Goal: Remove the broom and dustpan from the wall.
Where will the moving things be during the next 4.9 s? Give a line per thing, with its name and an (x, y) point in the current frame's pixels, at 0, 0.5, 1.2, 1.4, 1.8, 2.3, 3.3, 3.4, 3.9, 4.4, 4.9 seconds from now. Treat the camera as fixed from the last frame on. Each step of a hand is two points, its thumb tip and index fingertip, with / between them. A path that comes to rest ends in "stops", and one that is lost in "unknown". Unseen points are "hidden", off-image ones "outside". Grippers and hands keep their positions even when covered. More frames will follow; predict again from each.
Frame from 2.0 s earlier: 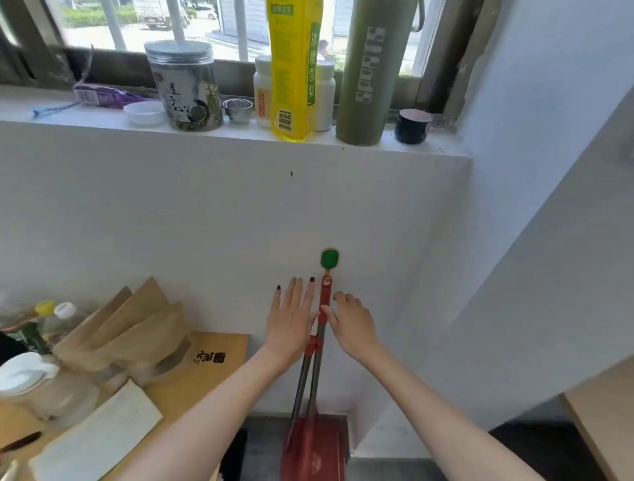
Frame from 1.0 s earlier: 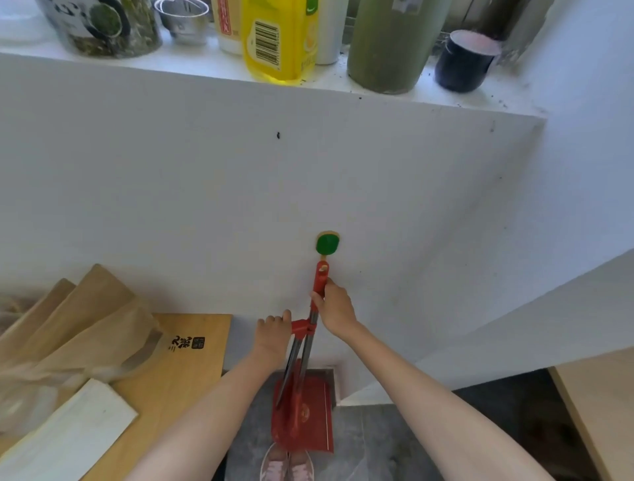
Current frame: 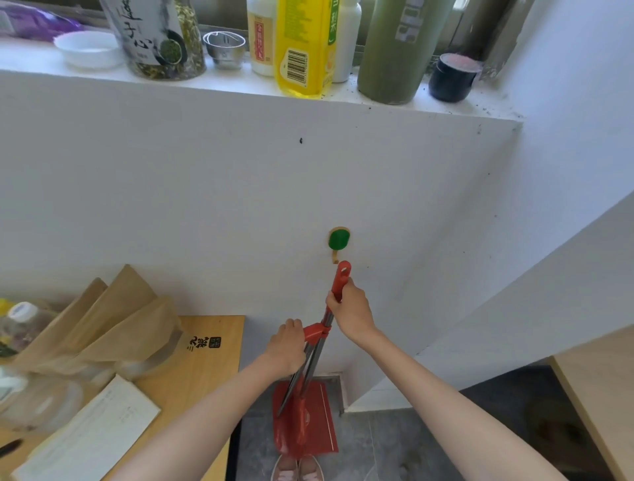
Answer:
red broom with grey pole: (316, 355) (323, 379) outside outside outside hidden hidden hidden hidden hidden hidden
red long-handled dustpan: (303, 415) (310, 441) outside outside outside hidden hidden hidden hidden hidden hidden
left hand: (297, 343)/(298, 331) (320, 354)/(305, 348) outside outside outside unknown
right hand: (330, 292)/(334, 293) (341, 306)/(346, 313) (403, 466)/(419, 474) outside outside unknown

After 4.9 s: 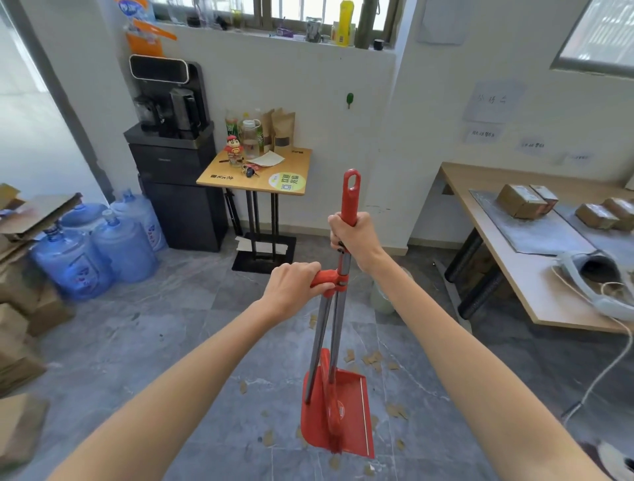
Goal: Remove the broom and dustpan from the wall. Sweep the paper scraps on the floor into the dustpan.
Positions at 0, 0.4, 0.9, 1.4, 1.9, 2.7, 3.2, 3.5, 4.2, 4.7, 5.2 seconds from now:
red broom with grey pole: (339, 315) (301, 335) (318, 331) (354, 325) (333, 348) (317, 385) (316, 399) (310, 402) (299, 350) (300, 271) (297, 267)
red long-handled dustpan: (335, 408) (287, 426) (284, 430) (296, 386) (291, 384) (264, 405) (233, 415) (219, 432) (216, 403) (242, 312) (257, 266)
left hand: (332, 280)/(313, 279) (310, 301)/(290, 300) (309, 301)/(288, 297) (295, 291)/(277, 291) (296, 311)/(278, 322) (252, 344)/(239, 363) (215, 370)/(201, 386) (202, 391)/(189, 406) (195, 363)/(187, 378) (221, 281)/(216, 293) (230, 259)/(227, 268)
right hand: (330, 221)/(335, 229) (316, 242)/(317, 251) (340, 237)/(346, 240) (357, 235)/(364, 242) (343, 286)/(354, 308) (334, 367)/(333, 371) (346, 413)/(348, 411) (326, 418)/(333, 419) (307, 375)/(311, 369) (310, 293)/(311, 290) (310, 282)/(310, 284)

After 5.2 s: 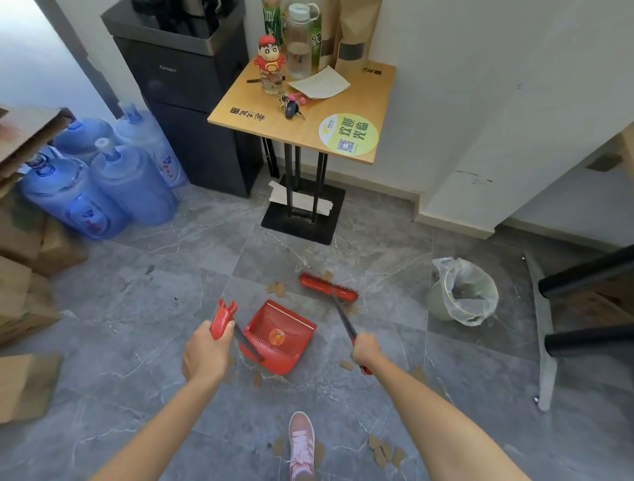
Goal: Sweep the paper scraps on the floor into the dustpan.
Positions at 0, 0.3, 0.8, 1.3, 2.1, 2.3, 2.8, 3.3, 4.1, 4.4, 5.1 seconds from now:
red broom with grey pole: (342, 313) (345, 342) (343, 367) (346, 284) (310, 443) outside (287, 366) (284, 326) outside outside outside
red long-handled dustpan: (275, 337) (262, 347) (225, 373) (247, 336) (202, 426) (167, 475) (165, 436) (203, 378) outside outside outside
left hand: (228, 322)/(222, 341) (222, 323)/(213, 343) (207, 329)/(194, 351) (218, 314)/(208, 332) (175, 394)/(158, 416) (149, 428)/(130, 450) (108, 411)/(101, 433) (143, 374)/(135, 395) outside outside outside
right hand: (359, 352)/(358, 349) (379, 390)/(378, 385) (394, 421)/(386, 415) (371, 312)/(368, 313) outside outside (312, 423)/(313, 424) (305, 364)/(306, 356) outside outside outside

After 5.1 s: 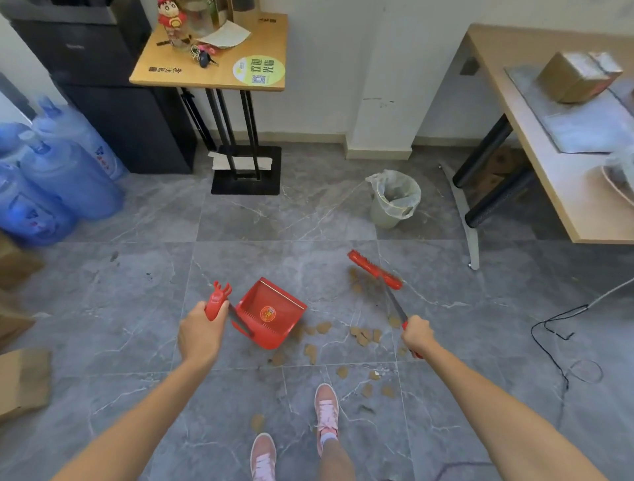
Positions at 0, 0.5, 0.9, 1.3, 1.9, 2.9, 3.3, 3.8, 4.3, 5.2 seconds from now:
red broom with grey pole: (391, 297) (384, 304) (342, 358) (322, 394) (404, 344) (415, 299) (373, 352) (333, 423) (407, 402) (396, 413)
red long-handled dustpan: (267, 313) (301, 290) (262, 334) (223, 397) (267, 371) (359, 286) (309, 329) (229, 400) (256, 410) (300, 411)
left hand: (225, 303)/(217, 321) (246, 280)/(240, 299) (220, 325)/(211, 347) (180, 382)/(167, 406) (227, 349)/(216, 369) (309, 266)/(302, 284) (265, 313)/(256, 330) (192, 382)/(179, 405) (215, 391)/(200, 416) (238, 410)/(225, 438)
right hand: (407, 335)/(407, 336) (392, 346)/(390, 342) (348, 405)/(346, 399) (339, 442)/(339, 446) (424, 387)/(426, 391) (427, 333)/(425, 327) (383, 394)/(385, 391) outside (437, 452)/(436, 462) (400, 459)/(405, 460)

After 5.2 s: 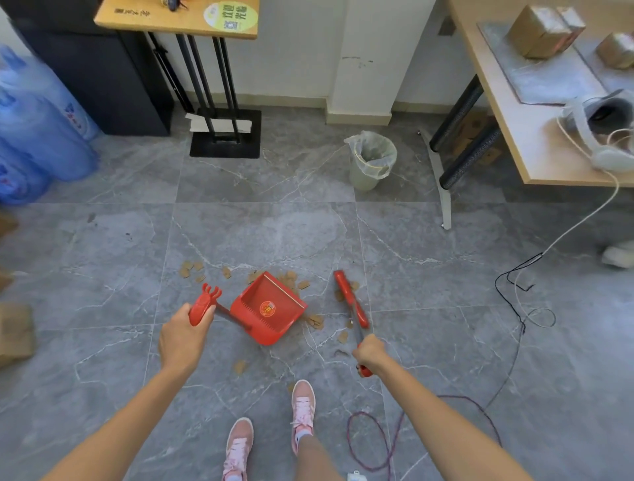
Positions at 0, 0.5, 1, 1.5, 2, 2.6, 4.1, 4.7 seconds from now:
red broom with grey pole: (356, 319) (283, 354) (325, 380) (357, 380) (306, 366) (292, 369) (151, 273) (249, 338)
red long-handled dustpan: (266, 308) (175, 360) (152, 378) (205, 375) (212, 379) (170, 388) (42, 313) (107, 381)
left hand: (210, 306)/(198, 327) (132, 353)/(115, 375) (111, 370)/(94, 394) (161, 367)/(145, 392) (156, 367)/(145, 391) (118, 378)/(109, 401) (7, 310)/(3, 329) (36, 379)/(35, 397)
right hand: (358, 356)/(361, 353) (300, 393)/(299, 397) (354, 436)/(348, 441) (360, 421)/(360, 420) (285, 399)/(286, 392) (308, 401)/(306, 403) (194, 299)/(196, 295) (311, 364)/(300, 361)

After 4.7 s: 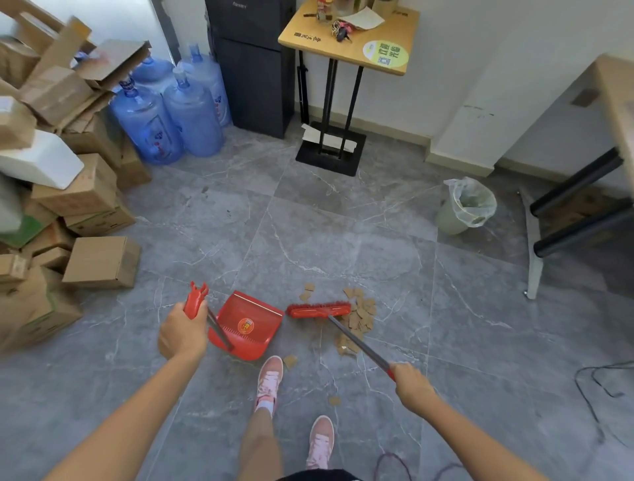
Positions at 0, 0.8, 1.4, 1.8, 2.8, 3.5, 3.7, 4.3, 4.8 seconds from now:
red broom with grey pole: (348, 333) (357, 301) (352, 339) (383, 325) (385, 343) (420, 466) outside (321, 471) outside
red long-handled dustpan: (245, 325) (259, 342) (266, 333) (280, 344) (292, 341) (249, 392) (229, 412) (192, 437) (192, 439)
left hand: (203, 303)/(196, 317) (210, 332)/(205, 352) (225, 320)/(217, 338) (239, 316)/(229, 336) (245, 317)/(234, 332) (187, 381)/(171, 404) (163, 397)/(148, 421) (129, 426)/(109, 450) (128, 419)/(114, 442)
right hand: (405, 378)/(390, 372) (393, 339)/(388, 339) (395, 396)/(386, 389) (417, 390)/(413, 383) (397, 398)/(394, 397) outside outside outside outside

